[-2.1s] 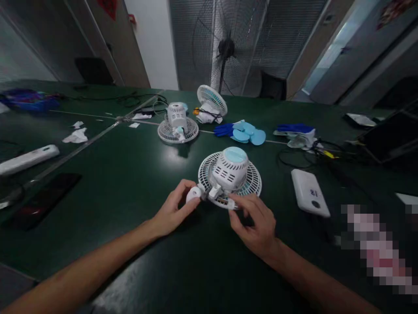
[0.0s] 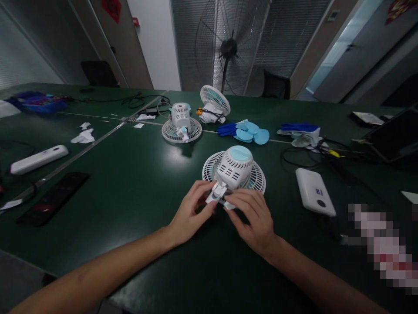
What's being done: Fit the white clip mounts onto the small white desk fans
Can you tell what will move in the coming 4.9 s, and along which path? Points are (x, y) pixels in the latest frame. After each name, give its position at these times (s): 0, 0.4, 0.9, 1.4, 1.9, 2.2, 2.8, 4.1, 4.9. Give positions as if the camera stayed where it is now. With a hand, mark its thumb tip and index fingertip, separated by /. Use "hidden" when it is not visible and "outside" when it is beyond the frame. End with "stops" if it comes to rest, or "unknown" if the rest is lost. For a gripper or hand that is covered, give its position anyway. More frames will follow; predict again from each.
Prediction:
white clip mount: (214, 195) (215, 199) (221, 201) (228, 205) stops
small white thumb screw: (229, 206) (228, 208) (232, 201) (237, 203) (238, 206) stops
left hand: (216, 204)/(219, 186) (219, 210)/(219, 190) (217, 208)/(219, 198) (228, 212)/(235, 195) (231, 213)/(235, 206) stops
right hand: (230, 208)/(225, 199) (233, 208)/(227, 198) (236, 202)/(231, 195) (241, 202)/(237, 196) (241, 213)/(238, 203) (239, 209)/(237, 203) (241, 212)/(238, 204) (239, 205)/(238, 215) (240, 209)/(238, 214)

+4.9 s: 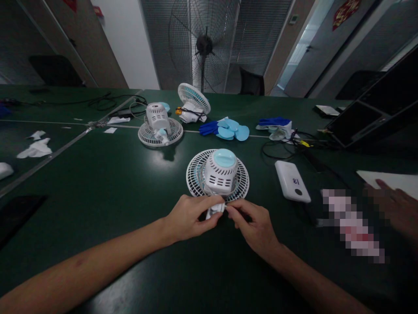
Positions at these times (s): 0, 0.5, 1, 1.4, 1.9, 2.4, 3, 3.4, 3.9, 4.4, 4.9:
right hand: (228, 209)/(226, 214) (228, 216)/(226, 210) (229, 212)/(226, 209) (230, 210)/(227, 208) (229, 209)/(227, 211) (229, 210)/(227, 212) (229, 210)/(226, 210) (224, 213)/(224, 203) (227, 206)/(230, 222) (227, 215)/(224, 206) (226, 213)/(223, 205)

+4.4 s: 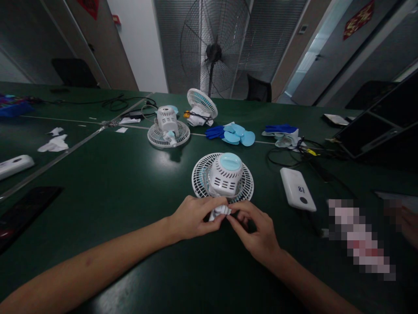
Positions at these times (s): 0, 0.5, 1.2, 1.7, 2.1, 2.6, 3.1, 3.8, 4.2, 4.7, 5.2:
right hand: (230, 218)/(228, 209) (229, 216)/(227, 208) (228, 206)/(227, 217) (229, 218)/(227, 208) (229, 217)/(226, 207) (229, 215)/(226, 212) (229, 205)/(230, 222) (230, 219)/(228, 209) (230, 218)/(227, 210) (230, 207)/(229, 222) (228, 218)/(228, 208)

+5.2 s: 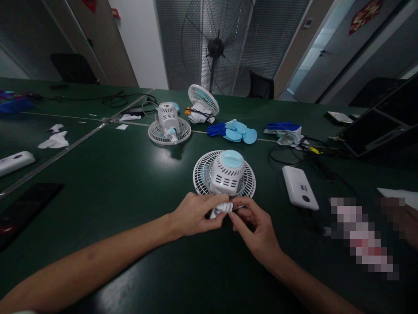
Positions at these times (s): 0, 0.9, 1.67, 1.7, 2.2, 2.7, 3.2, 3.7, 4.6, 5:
right hand: (230, 215)/(230, 205) (230, 207)/(230, 220) (231, 215)/(229, 205) (230, 215)/(229, 205) (231, 210)/(229, 214) (231, 208)/(230, 210) (231, 214)/(229, 206) (231, 216)/(230, 204) (229, 203)/(230, 218) (233, 216)/(230, 207)

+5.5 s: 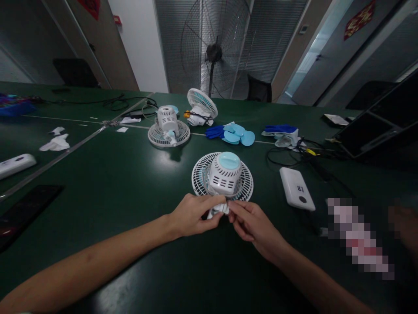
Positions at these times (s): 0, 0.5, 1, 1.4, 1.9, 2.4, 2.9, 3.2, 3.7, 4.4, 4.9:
right hand: (228, 201)/(230, 221) (227, 206)/(227, 218) (228, 215)/(226, 215) (229, 218)/(225, 208) (228, 209)/(225, 217) (229, 217)/(225, 209) (227, 202)/(224, 218) (228, 218)/(224, 208) (227, 211)/(226, 217) (229, 205)/(226, 216) (228, 209)/(228, 218)

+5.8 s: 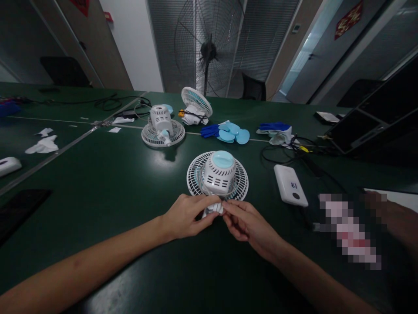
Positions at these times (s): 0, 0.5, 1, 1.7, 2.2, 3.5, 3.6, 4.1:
right hand: (222, 203)/(224, 218) (225, 212)/(220, 204) (220, 212)/(220, 209) (221, 210)/(220, 209) (221, 202)/(221, 218) (222, 207)/(221, 207) (223, 215)/(220, 205) (222, 212)/(221, 206)

